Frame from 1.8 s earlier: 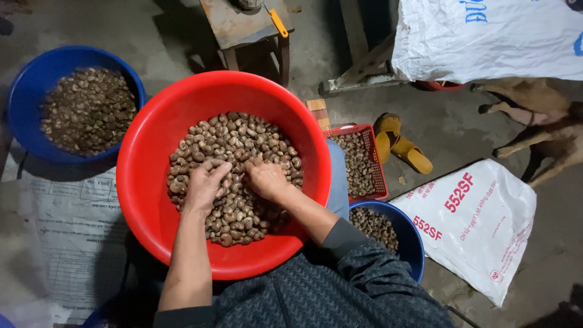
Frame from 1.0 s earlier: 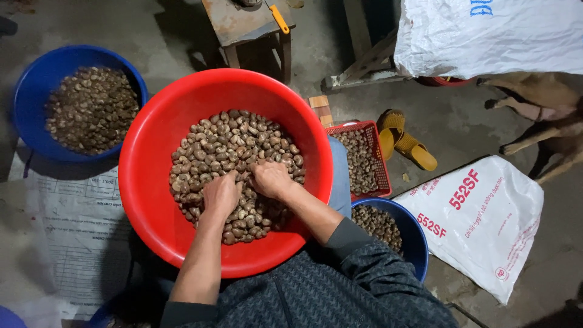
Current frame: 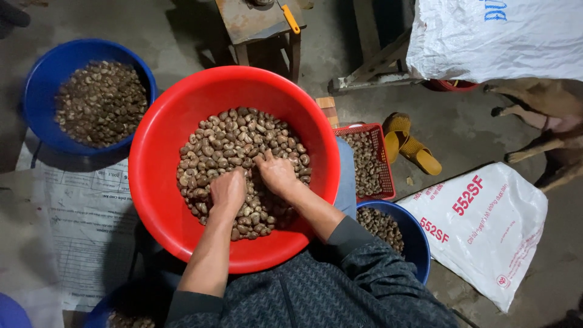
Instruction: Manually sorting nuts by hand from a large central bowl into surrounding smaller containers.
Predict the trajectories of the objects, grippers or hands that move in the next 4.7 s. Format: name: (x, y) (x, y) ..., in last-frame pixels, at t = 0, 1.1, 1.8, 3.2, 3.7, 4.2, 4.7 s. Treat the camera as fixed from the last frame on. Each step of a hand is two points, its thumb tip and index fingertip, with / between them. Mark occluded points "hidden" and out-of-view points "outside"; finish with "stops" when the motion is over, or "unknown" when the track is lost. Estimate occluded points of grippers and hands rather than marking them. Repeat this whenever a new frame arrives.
handful of cashew nuts: hidden (277, 154) hidden (247, 168) (246, 170) (245, 172) hidden
handful of cashew nuts: hidden (199, 185) hidden hidden (185, 187) (190, 184) hidden
left hand: (243, 181)/(240, 179) (194, 160)/(201, 167) (195, 164)/(194, 169) (206, 191)/(211, 185) (184, 169)/(187, 168) (186, 165)/(191, 165) (200, 180)/(202, 187)
right hand: (264, 165)/(261, 162) (267, 153)/(270, 150) (233, 187)/(232, 177) (235, 161)/(241, 169) (225, 195)/(234, 188) (232, 163)/(231, 165) (221, 179)/(228, 181)

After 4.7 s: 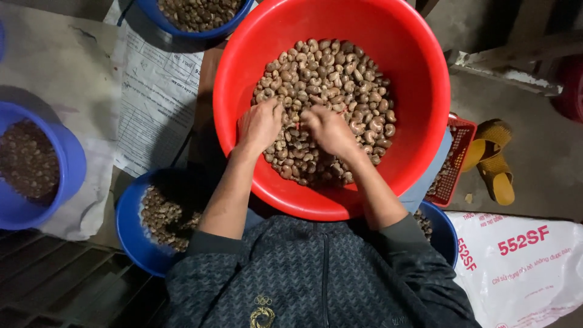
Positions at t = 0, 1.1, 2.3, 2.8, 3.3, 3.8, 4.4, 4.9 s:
handful of cashew nuts: hidden hidden (330, 125) hidden hidden hidden (322, 143) (326, 138)
handful of cashew nuts: hidden hidden hidden hidden hidden (289, 130) (279, 119) hidden
left hand: (281, 109)/(278, 116) (288, 131)/(287, 136) (287, 141)/(288, 139) (286, 140)/(286, 142) (286, 140)/(285, 142) (305, 121)/(312, 116) (286, 95)/(290, 101) (288, 106)/(286, 114)
right hand: (304, 117)/(307, 122) (309, 126)/(310, 131) (321, 107)/(323, 123) (305, 149)/(304, 145) (306, 151)/(308, 144) (303, 151)/(312, 147) (306, 135)/(305, 139) (287, 145)/(288, 141)

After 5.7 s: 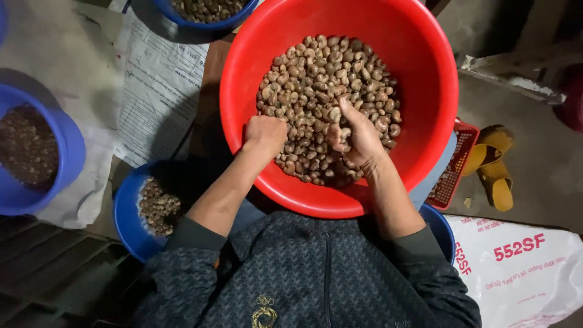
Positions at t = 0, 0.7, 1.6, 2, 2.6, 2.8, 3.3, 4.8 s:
handful of cashew nuts: (341, 129) hidden (311, 130) (322, 125) (344, 125) (404, 130) (445, 213) hidden
handful of cashew nuts: hidden hidden (295, 121) (311, 121) hidden hidden hidden hidden
left hand: (274, 131)/(272, 139) (285, 135)/(278, 135) (297, 117)/(298, 122) (316, 115)/(316, 113) (321, 107)/(326, 101) (315, 110)/(318, 104) (326, 104)/(325, 101) (259, 87)/(272, 78)
right hand: (343, 97)/(333, 119) (303, 132)/(309, 125) (312, 128)/(309, 128) (330, 102)/(316, 111) (359, 93)/(339, 107) (431, 104)/(400, 110) (467, 207)/(453, 210) (356, 153)/(354, 132)

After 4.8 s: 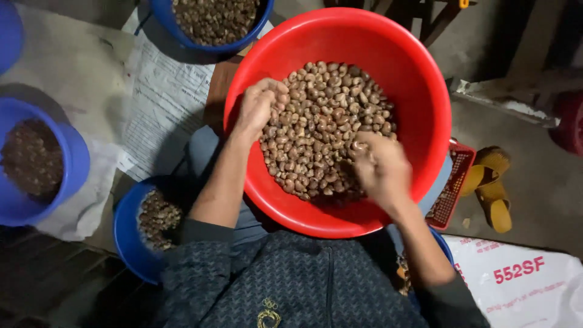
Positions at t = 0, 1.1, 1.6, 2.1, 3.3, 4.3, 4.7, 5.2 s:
handful of cashew nuts: (276, 103) hidden hidden hidden hidden (278, 120) (286, 117) (286, 117)
left hand: (273, 100)/(285, 93) (282, 120)/(284, 120) (276, 122)/(278, 118) (278, 135)/(277, 122) (277, 121)/(279, 115) (285, 101)/(293, 104) (293, 103)/(295, 105) (295, 112)/(297, 111)
right hand: (362, 159)/(360, 139) (317, 146)/(328, 118) (323, 153)/(332, 128) (321, 138)/(329, 129) (353, 92)/(349, 94) (356, 91)/(345, 99) (322, 131)/(326, 129) (325, 128)/(330, 122)

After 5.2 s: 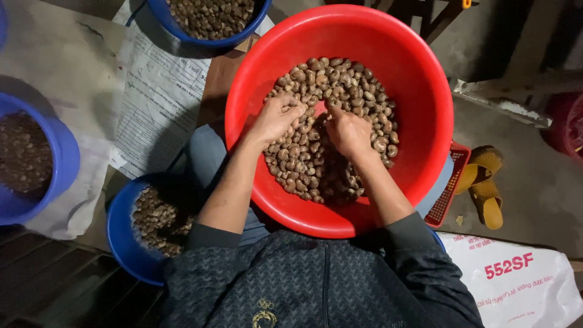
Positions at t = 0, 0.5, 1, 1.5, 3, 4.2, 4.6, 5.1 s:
left hand: (300, 109)/(302, 107) (303, 120)/(305, 118) (314, 125)/(317, 119) (320, 124)/(317, 121) (320, 121)/(321, 118) (297, 83)/(298, 97) (293, 114)/(291, 111) (289, 123)/(288, 118)
right hand: (330, 125)/(334, 119) (328, 125)/(332, 115) (337, 111)/(338, 114) (389, 99)/(376, 99) (335, 123)/(344, 114) (303, 135)/(305, 133) (328, 124)/(332, 123) (299, 138)/(301, 131)

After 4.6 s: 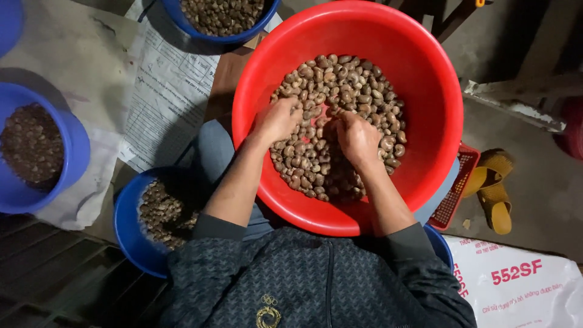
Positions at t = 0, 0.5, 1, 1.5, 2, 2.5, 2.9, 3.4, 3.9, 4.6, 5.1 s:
handful of cashew nuts: hidden hidden hidden hidden (295, 103) (281, 100) (277, 101) hidden hidden hidden (285, 93)
handful of cashew nuts: hidden hidden hidden (376, 118) (362, 124) hidden hidden hidden (347, 118) (338, 123) hidden
left hand: (300, 113)/(299, 109) (297, 122)/(296, 117) (294, 127)/(295, 122) (310, 124)/(310, 113) (302, 82)/(307, 89) (289, 77)/(290, 88) (286, 76)/(288, 91) (292, 98)/(286, 101) (293, 120)/(280, 106) (290, 113)/(283, 105) (287, 80)/(291, 82)
right hand: (335, 123)/(340, 122) (306, 137)/(308, 130) (318, 131)/(324, 127) (389, 97)/(371, 99) (363, 97)/(362, 112) (310, 121)/(312, 112) (292, 115)/(293, 103) (321, 98)/(323, 104) (348, 92)/(344, 104) (333, 106)/(332, 109) (299, 126)/(300, 124)

